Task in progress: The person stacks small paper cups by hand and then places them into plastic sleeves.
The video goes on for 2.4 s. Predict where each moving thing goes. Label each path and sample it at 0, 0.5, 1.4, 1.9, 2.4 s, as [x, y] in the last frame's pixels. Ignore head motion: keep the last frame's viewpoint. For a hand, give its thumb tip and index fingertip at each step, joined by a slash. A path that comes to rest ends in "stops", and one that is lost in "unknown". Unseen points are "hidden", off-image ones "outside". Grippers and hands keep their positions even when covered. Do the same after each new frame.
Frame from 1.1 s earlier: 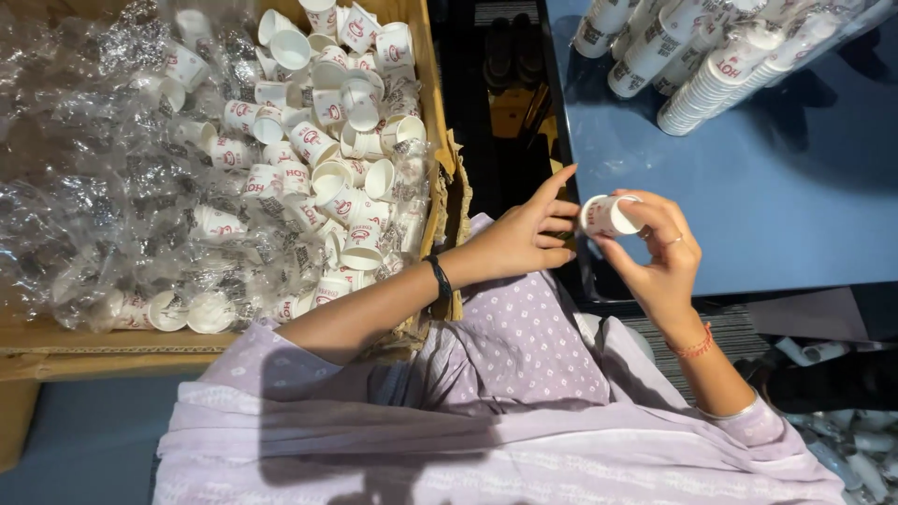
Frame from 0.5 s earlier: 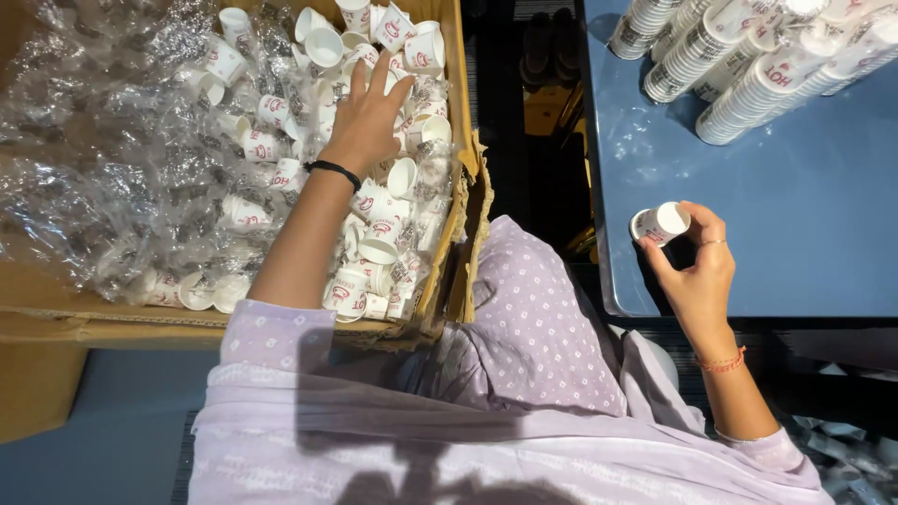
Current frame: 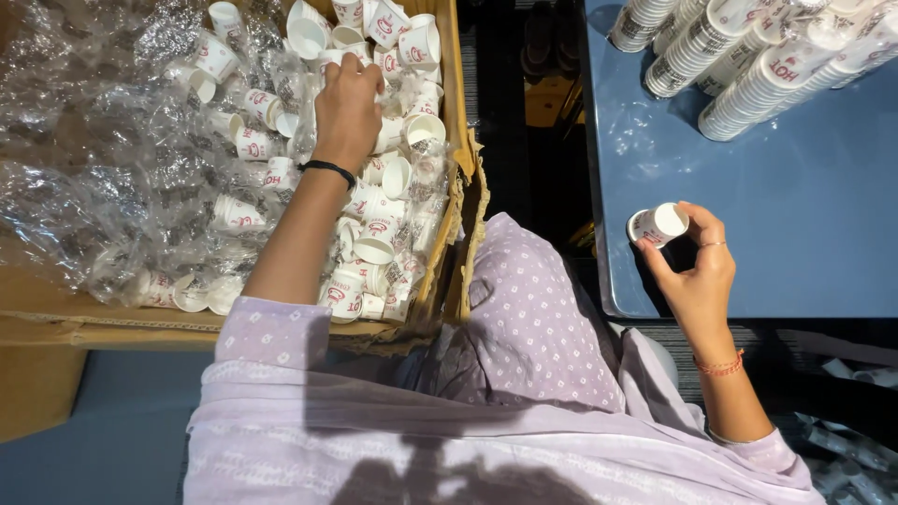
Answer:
white paper cup with red print: hidden [354, 70] [739, 235] [655, 228] hidden
white paper cup with red print: hidden hidden [585, 183] [627, 200] [634, 252]
left hand: [377, 110]/[378, 90] [360, 86]/[355, 59] [621, 200]/[591, 167] [644, 229]/[640, 185] [635, 286]/[639, 237]
right hand: [640, 241]/[683, 206] [638, 244]/[688, 203] [703, 248]/[752, 216] [626, 246]/[664, 202] [620, 277]/[670, 203]

